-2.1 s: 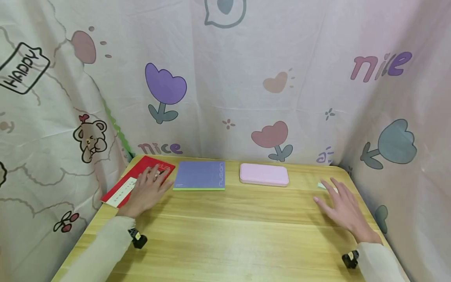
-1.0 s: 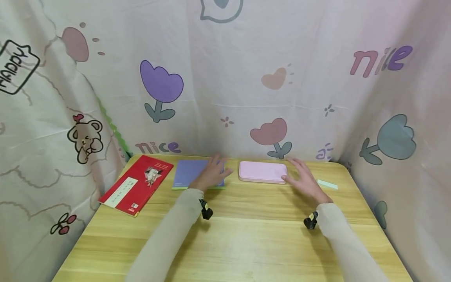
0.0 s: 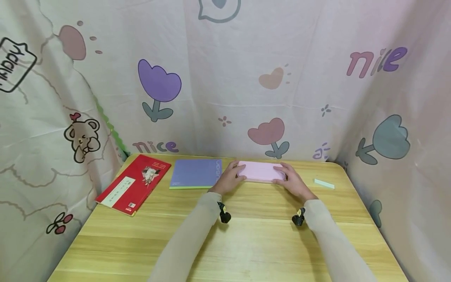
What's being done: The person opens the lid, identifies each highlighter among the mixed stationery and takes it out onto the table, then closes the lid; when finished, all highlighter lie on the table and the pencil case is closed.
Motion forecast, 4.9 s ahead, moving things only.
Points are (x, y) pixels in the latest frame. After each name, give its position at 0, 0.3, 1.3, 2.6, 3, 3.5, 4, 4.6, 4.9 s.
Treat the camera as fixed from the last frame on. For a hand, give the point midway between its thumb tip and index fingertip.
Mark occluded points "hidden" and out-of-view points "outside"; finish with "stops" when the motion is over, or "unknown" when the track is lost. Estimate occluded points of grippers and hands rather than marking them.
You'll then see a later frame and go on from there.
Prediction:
pink pencil case: (261, 172) (262, 175) (259, 199) (251, 218) stops
left hand: (242, 172) (242, 174) (237, 202) (230, 224) (231, 224) (231, 224) (230, 224) (231, 223) (237, 224)
right hand: (271, 175) (271, 178) (271, 204) (260, 224) stops

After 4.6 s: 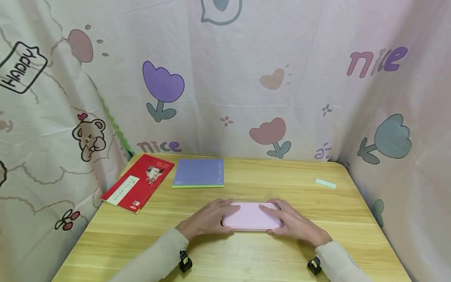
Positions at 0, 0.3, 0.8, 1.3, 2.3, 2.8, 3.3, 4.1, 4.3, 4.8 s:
pink pencil case: (252, 216) (253, 216) (252, 216) (253, 216) (252, 215) (252, 212) (252, 210) stops
left hand: (233, 221) (238, 222) (240, 222) (239, 220) (229, 199) (223, 189) (225, 204) (228, 215) stops
right hand: (260, 221) (260, 221) (259, 220) (259, 220) (280, 216) (266, 215) (263, 216) stops

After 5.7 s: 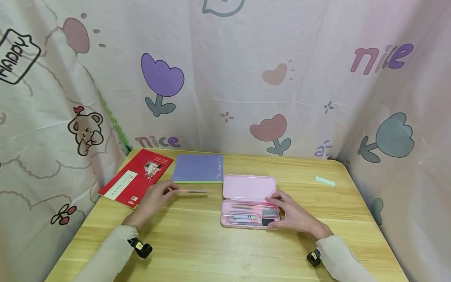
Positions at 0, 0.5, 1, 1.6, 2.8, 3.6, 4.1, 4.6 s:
slim brown pen with orange end: (248, 206) (248, 206) (248, 206) (248, 206) (248, 206) (248, 206) (246, 206) (229, 196)
left hand: (174, 193) (172, 195) (175, 194) (175, 194) (204, 196) (228, 210) (230, 209) (213, 198)

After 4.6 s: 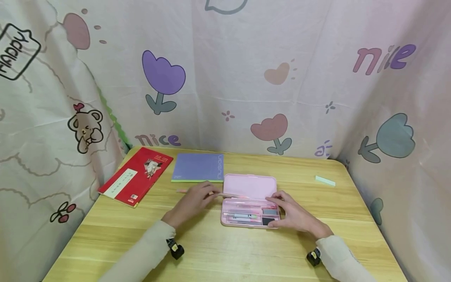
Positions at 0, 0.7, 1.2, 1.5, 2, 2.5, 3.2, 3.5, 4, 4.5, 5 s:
slim brown pen with orange end: (230, 195) (192, 197) stops
left hand: (214, 197) (173, 199) (173, 200) (173, 201) (173, 201) (193, 202) (224, 219) (224, 219) (222, 216) (222, 216) (226, 213)

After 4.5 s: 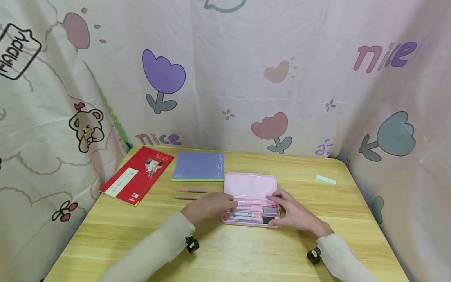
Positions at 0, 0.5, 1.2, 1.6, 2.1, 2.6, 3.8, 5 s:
white and pale green pen: (242, 214) (243, 214) (242, 212) (237, 210) (216, 201) (187, 205) stops
left hand: (222, 214) (226, 211) (223, 213) (220, 210) (196, 204) (168, 206) (169, 206) (220, 214)

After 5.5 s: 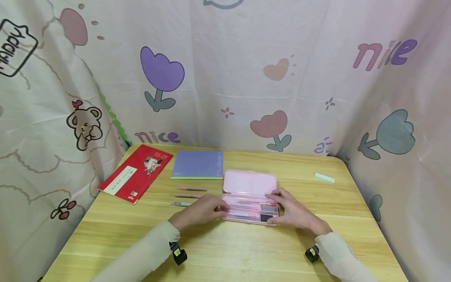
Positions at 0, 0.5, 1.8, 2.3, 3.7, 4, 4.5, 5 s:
gray-purple pen: (240, 214) (241, 213) (214, 207) (186, 213) (186, 215) (186, 215) (189, 215) hidden
left hand: (224, 215) (223, 220) (197, 208) (167, 216) (168, 217) (169, 218) (178, 212) (211, 211)

